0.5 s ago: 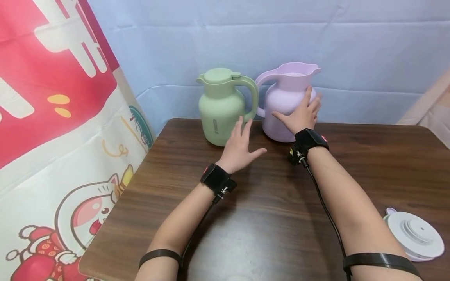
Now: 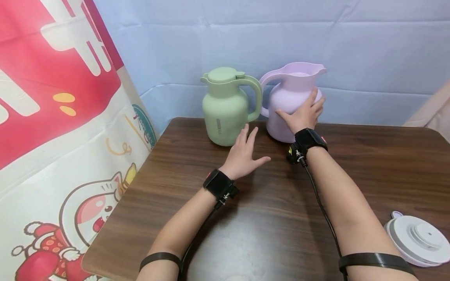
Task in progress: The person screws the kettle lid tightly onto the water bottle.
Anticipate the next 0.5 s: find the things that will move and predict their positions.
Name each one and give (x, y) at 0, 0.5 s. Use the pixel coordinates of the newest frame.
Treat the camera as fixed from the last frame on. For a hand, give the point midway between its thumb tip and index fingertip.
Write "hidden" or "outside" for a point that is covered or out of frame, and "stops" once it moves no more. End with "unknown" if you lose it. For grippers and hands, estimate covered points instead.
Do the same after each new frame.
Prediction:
left hand: (268, 142) (258, 142)

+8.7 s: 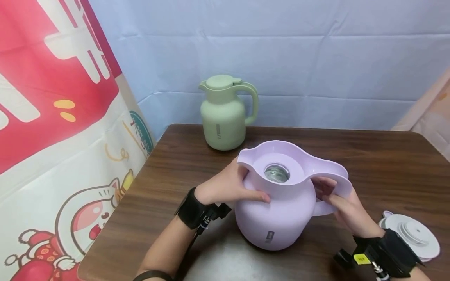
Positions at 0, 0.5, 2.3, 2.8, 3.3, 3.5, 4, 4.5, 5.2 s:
purple and white jug lid: (411, 237) (411, 237) hidden hidden (349, 143) hidden hidden (287, 150) (278, 155)
right hand: (323, 186) (383, 187) unknown

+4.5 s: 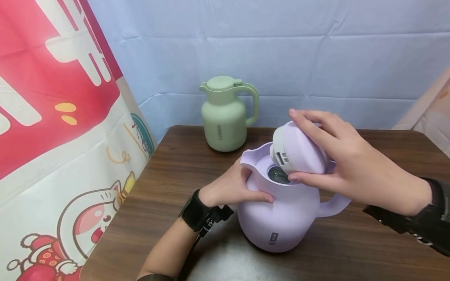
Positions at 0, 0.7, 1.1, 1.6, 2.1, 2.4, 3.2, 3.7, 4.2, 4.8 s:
purple and white jug lid: (298, 150) (284, 156) (284, 158) stops
right hand: (296, 148) (273, 158) (271, 162) (268, 165) (269, 166) (277, 165) (308, 170) (314, 178) (308, 189) (290, 192)

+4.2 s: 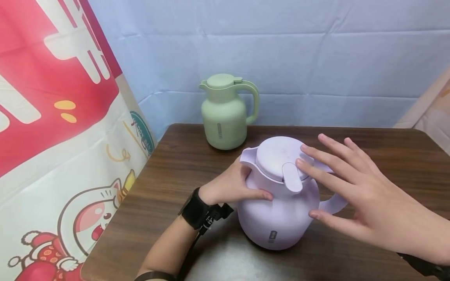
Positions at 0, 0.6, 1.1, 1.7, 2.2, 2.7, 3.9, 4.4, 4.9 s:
right hand: (310, 187) (292, 191) (287, 187) (287, 166) (288, 166) (283, 167) (289, 159) (289, 166) (293, 164)

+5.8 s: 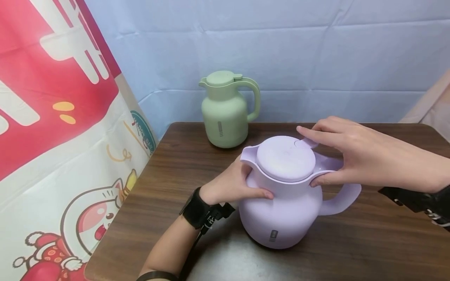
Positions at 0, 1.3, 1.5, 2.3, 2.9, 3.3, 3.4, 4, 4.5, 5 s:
purple thermos jug: (280, 197) (281, 197) (281, 196) (282, 196) (282, 196) (281, 196) (281, 196) (281, 197) (286, 189) (297, 164)
purple and white jug lid: (286, 158) (287, 157) (287, 157) (288, 157) (288, 158) (286, 156) (286, 157) (286, 158) (292, 148) (303, 123)
left hand: (281, 173) (282, 174) (282, 173) (282, 173) (282, 174) (282, 174) (280, 174) (265, 215) (272, 207) (284, 178)
right hand: (310, 161) (317, 164) (319, 163) (335, 176) (337, 176) (328, 163) (332, 164) (313, 226) (306, 219) (312, 187)

